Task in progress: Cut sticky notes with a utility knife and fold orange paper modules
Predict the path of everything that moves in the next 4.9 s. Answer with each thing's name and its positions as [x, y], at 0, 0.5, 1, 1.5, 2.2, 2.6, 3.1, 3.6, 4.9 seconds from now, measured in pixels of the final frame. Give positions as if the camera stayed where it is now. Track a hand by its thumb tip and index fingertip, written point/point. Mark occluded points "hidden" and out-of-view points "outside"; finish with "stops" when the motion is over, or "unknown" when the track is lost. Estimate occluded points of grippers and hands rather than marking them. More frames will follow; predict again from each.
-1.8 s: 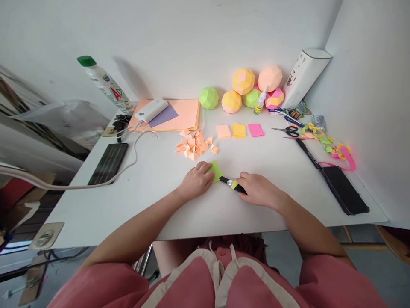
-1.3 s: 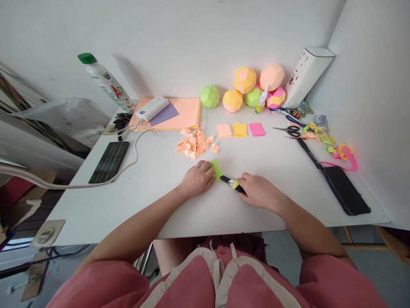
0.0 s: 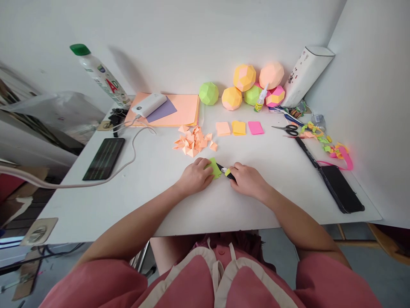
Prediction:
black and yellow utility knife: [231, 175] [228, 172] [230, 173] [228, 172] [242, 175] [253, 173] [246, 175] [251, 176] [244, 183]
left hand: [212, 174]/[210, 174] [211, 174]/[210, 174] [211, 174]/[210, 175] [211, 174]/[210, 174] [212, 174]/[213, 168] [211, 176]/[211, 170] [212, 176]/[217, 165] [211, 176]/[212, 169] [211, 177]/[212, 170]
right hand: [233, 179]/[231, 173] [232, 176]/[229, 170] [231, 175]/[229, 169] [230, 175]/[228, 169] [246, 179]/[236, 175] [259, 176]/[246, 174] [250, 178]/[238, 174] [257, 179]/[242, 176] [247, 189]/[238, 182]

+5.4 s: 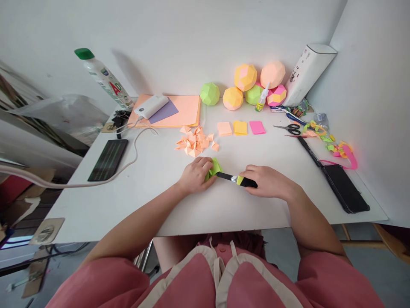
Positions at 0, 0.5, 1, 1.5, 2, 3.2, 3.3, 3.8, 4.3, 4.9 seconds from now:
right hand: [248, 187]/[239, 181] [248, 186]/[239, 180] [248, 186]/[240, 180] [249, 186]/[239, 180] [252, 188]/[242, 184] [246, 189]/[239, 183] [244, 189]/[239, 184] [242, 189]/[241, 184] [241, 185]/[239, 180] [239, 181]/[237, 176]

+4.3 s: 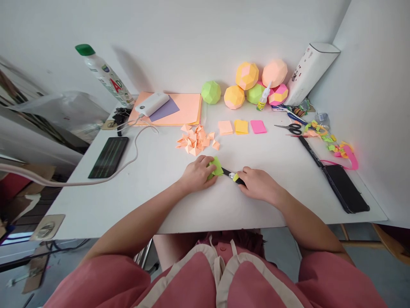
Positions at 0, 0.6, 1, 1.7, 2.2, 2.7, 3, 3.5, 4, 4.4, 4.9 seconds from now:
black and yellow utility knife: [239, 181] [238, 177] [233, 172] [232, 172] [229, 169] [237, 173] [237, 173] [250, 175] stops
right hand: [241, 183]/[239, 178] [239, 180]/[238, 175] [234, 175]/[233, 169] [233, 173]/[231, 167] [231, 172]/[230, 167] [239, 177]/[233, 172] [238, 178]/[232, 171] [256, 178]/[242, 175] stops

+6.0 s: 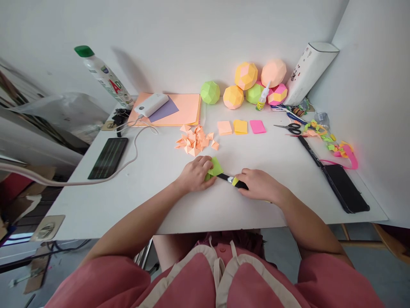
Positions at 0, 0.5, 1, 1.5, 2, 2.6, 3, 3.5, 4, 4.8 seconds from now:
black and yellow utility knife: [240, 184] [236, 183] [237, 187] [237, 185] [240, 184] [239, 181] [236, 175] [233, 172] [234, 172] [237, 173]
left hand: [214, 177]/[211, 170] [214, 176]/[211, 171] [214, 176]/[211, 171] [214, 176]/[211, 171] [214, 176]/[211, 171] [214, 176]/[211, 171] [214, 176]/[211, 171] [214, 176]/[211, 170] [214, 176]/[211, 170] [217, 178]/[218, 162]
right hand: [241, 188]/[237, 182] [239, 188]/[237, 183] [237, 190]/[237, 186] [238, 189]/[238, 185] [241, 187]/[238, 181] [240, 184]/[237, 177] [237, 179]/[234, 173] [234, 175]/[230, 168] [234, 174]/[230, 166] [237, 177]/[231, 170]

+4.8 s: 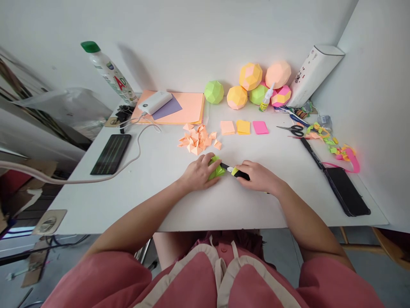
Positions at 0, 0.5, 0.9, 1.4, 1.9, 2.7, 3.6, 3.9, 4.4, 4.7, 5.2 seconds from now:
black and yellow utility knife: [240, 174] [251, 171] [251, 173] [247, 173] [251, 172] [250, 173] [254, 174] [255, 174] [255, 175] [253, 174] [248, 174]
right hand: [240, 177]/[233, 170] [254, 174]/[244, 169] [254, 176]/[243, 172] [250, 177]/[239, 172] [253, 175]/[243, 171] [254, 177]/[243, 173] [258, 177]/[246, 175] [260, 178]/[247, 176] [261, 179]/[247, 176] [258, 178]/[246, 175] [252, 177]/[240, 172]

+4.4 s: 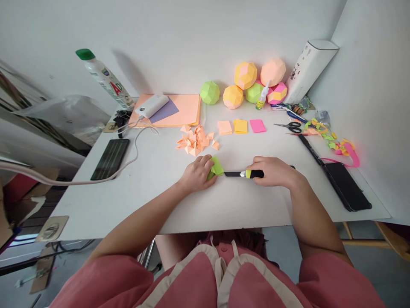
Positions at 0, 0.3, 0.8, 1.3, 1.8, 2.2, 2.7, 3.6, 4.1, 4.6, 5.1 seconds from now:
right hand: [260, 177]/[246, 175] [257, 176]/[244, 174] [251, 176]/[239, 171] [251, 176]/[239, 171] [260, 176]/[246, 174] [259, 177]/[246, 175] [259, 177]/[246, 175] [259, 177]/[246, 175] [252, 174]/[240, 169] [258, 177]/[244, 174] [258, 176]/[244, 175]

